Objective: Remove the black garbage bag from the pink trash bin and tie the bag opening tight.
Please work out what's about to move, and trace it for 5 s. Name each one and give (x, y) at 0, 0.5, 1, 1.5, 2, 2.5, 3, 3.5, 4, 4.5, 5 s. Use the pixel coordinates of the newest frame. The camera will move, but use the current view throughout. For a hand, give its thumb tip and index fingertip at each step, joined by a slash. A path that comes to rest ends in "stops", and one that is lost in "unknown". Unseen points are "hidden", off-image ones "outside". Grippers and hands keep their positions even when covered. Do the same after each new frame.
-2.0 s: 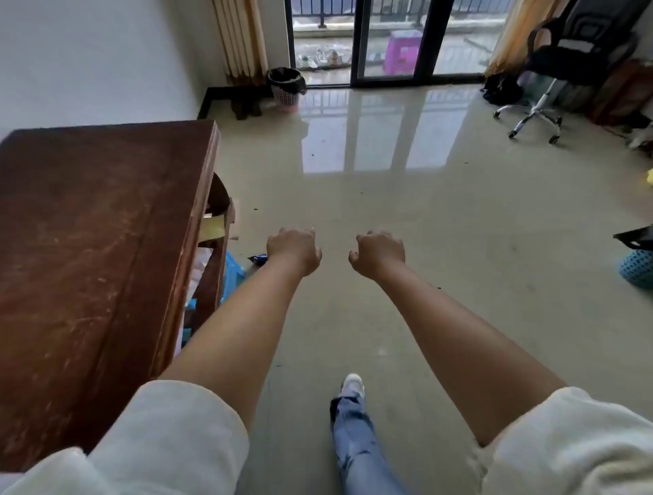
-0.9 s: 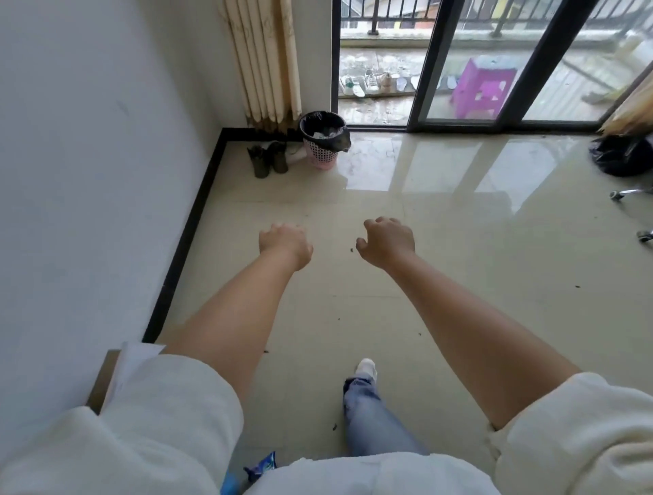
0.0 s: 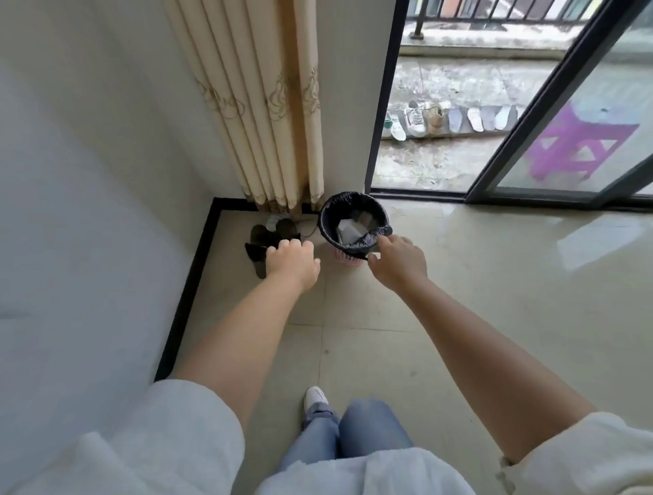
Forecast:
black garbage bag with white paper waste: (354, 223) (354, 223) (354, 223) (351, 224) (354, 226) (355, 225) (353, 224) (358, 225) (351, 225) (373, 205) (431, 242)
left hand: (316, 255)/(302, 248) (325, 190)/(319, 189) (328, 241)/(325, 240) (336, 239)/(332, 241) (337, 223)/(334, 225) (331, 226)/(338, 219) (315, 211)/(318, 209) (343, 192)/(346, 193) (332, 192)/(330, 186) (370, 167)/(379, 167) (422, 209)/(432, 211)
right hand: (371, 252)/(380, 247) (359, 205)/(366, 208) (341, 255)/(352, 249) (341, 251)/(348, 250) (356, 229)/(358, 229) (363, 232)/(364, 235) (364, 237)/(366, 232) (389, 214)/(388, 217) (406, 211)/(408, 208) (420, 168)/(428, 159) (461, 225)/(456, 204)

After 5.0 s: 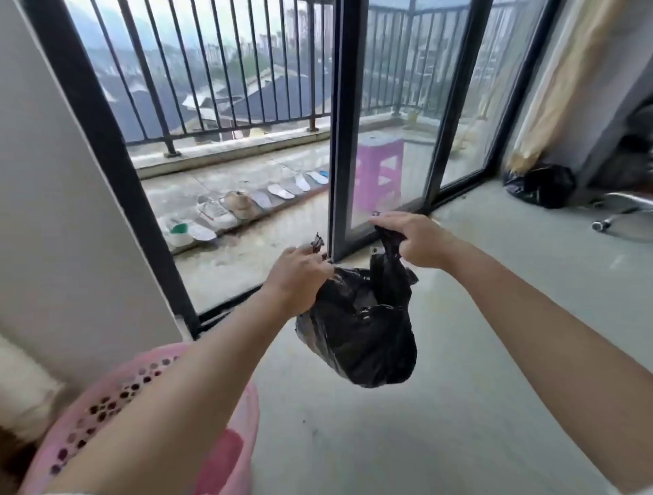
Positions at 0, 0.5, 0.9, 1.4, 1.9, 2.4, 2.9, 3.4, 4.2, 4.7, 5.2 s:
black garbage bag with white paper waste: (362, 325) (388, 375) (367, 359) (370, 375) (393, 398) (386, 400) (381, 397) (382, 419) (360, 438) (357, 440) (364, 430)
left hand: (311, 268)/(329, 262) (343, 345)/(328, 334) (330, 291)/(335, 304) (341, 283)/(349, 290) (332, 291)/(333, 292) (331, 286)/(345, 291) (334, 307)/(342, 305) (344, 331)/(355, 336) (349, 348)/(341, 371) (339, 347)/(339, 370) (335, 350)/(344, 356)
right hand: (408, 245)/(366, 219) (426, 334)/(429, 350) (429, 275)/(418, 282) (459, 292)/(458, 314) (472, 257)/(464, 278) (421, 295)/(436, 300) (441, 318)/(430, 321) (415, 363)/(419, 361) (372, 369)/(371, 382) (361, 393)/(366, 403) (368, 363)/(376, 369)

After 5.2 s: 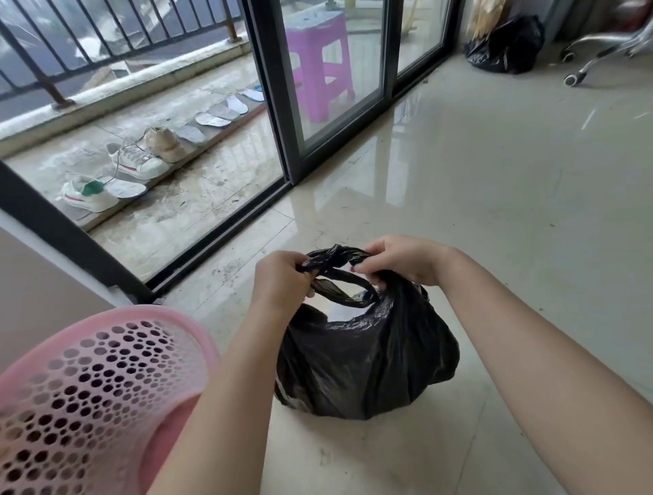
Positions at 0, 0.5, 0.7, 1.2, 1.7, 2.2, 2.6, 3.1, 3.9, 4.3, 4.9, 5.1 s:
black garbage bag with white paper waste: (365, 352) (366, 354) (365, 345) (371, 364) (380, 379) (361, 388) (361, 388) (373, 377) (366, 425) (360, 419) (390, 409) (405, 385)
left hand: (307, 268)/(320, 272) (308, 238)/(332, 244) (255, 235)/(274, 253) (298, 300)/(284, 339) (315, 331)/(300, 341) (306, 317)/(310, 335) (310, 299)/(310, 312) (357, 296)/(360, 293) (380, 349)/(366, 364) (369, 320)/(366, 343) (339, 325)/(351, 325) (338, 318)/(356, 321)
right hand: (353, 273)/(364, 277) (367, 253)/(367, 258) (389, 235)/(390, 230) (411, 291)/(441, 316) (429, 299)/(456, 319) (422, 358)/(424, 358) (417, 351)/(420, 355) (413, 316)/(402, 320) (424, 267)/(420, 256) (401, 336)/(387, 331) (384, 306)/(422, 314) (382, 317)/(418, 334)

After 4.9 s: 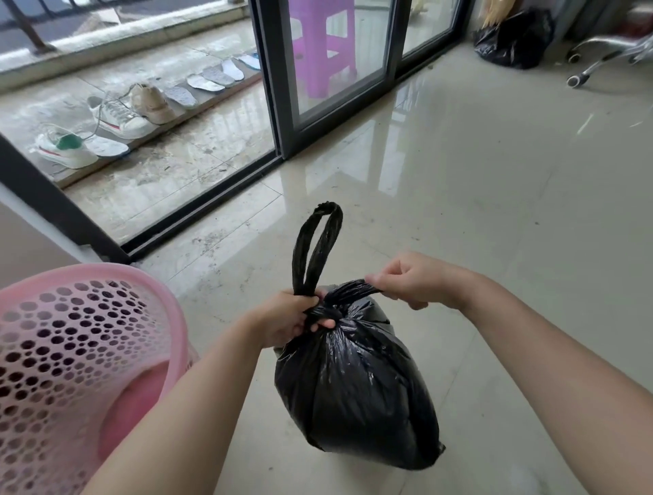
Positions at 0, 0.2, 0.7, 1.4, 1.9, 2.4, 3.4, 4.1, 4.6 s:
black garbage bag with white paper waste: (357, 383) (374, 360) (364, 344) (389, 380) (357, 392) (360, 365) (345, 392) (336, 376) (345, 374)
left hand: (315, 299)/(327, 299) (314, 292)/(332, 296) (335, 302)/(325, 304) (349, 338)/(324, 314) (312, 294)/(315, 290) (320, 300)/(316, 291) (322, 335)/(324, 318) (278, 304)/(281, 324) (310, 268)/(301, 278)
right hand: (361, 282)/(398, 292) (357, 291)/(391, 310) (374, 312)/(359, 328) (384, 322)/(346, 306) (362, 317)/(357, 327) (370, 314)/(343, 300) (362, 330)/(332, 322) (370, 324)/(378, 329) (380, 315)/(380, 317)

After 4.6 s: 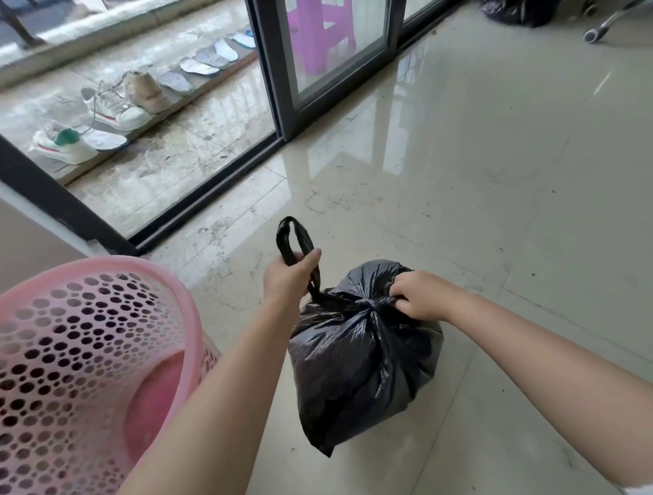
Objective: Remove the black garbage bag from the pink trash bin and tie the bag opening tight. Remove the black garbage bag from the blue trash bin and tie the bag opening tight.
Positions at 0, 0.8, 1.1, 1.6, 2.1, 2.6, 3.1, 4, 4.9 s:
black garbage bag with white paper waste: (362, 355) (372, 347) (424, 312) outside outside outside outside outside outside
left hand: (320, 251)/(312, 261) (372, 160)/(375, 145) outside unknown
right hand: (395, 295)/(395, 296) (452, 286)/(446, 300) outside unknown

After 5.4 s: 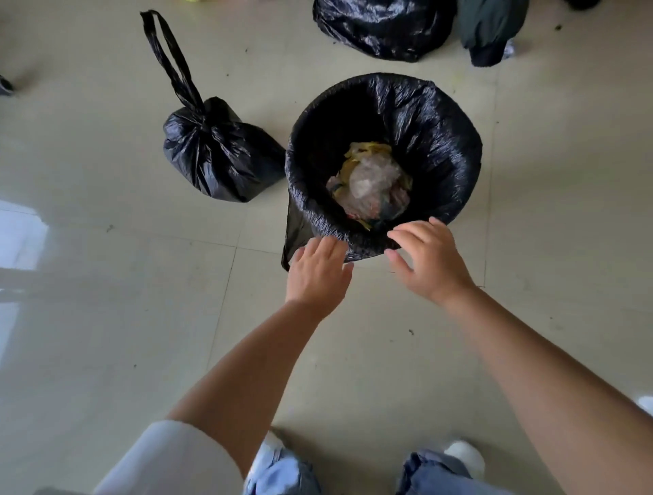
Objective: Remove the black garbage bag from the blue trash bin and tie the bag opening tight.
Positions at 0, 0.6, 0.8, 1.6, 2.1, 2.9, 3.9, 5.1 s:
black garbage bag with yellow and clear waste: (383, 165) (381, 171) (380, 171) (388, 174) (387, 172) (387, 175) (394, 203) (403, 204)
left hand: (350, 260)/(343, 248) (350, 229)/(339, 234) (362, 231)/(349, 217) (330, 190)/(333, 202) (363, 212)/(362, 199) (376, 219)/(386, 193) (269, 160)/(271, 148) (298, 119)/(310, 128)
right hand: (389, 252)/(393, 245) (388, 246)/(389, 243) (390, 219)/(389, 217) (375, 243)/(393, 237) (416, 204)/(424, 213) (452, 208)/(440, 202) (459, 193)/(468, 182) (533, 147)/(549, 165)

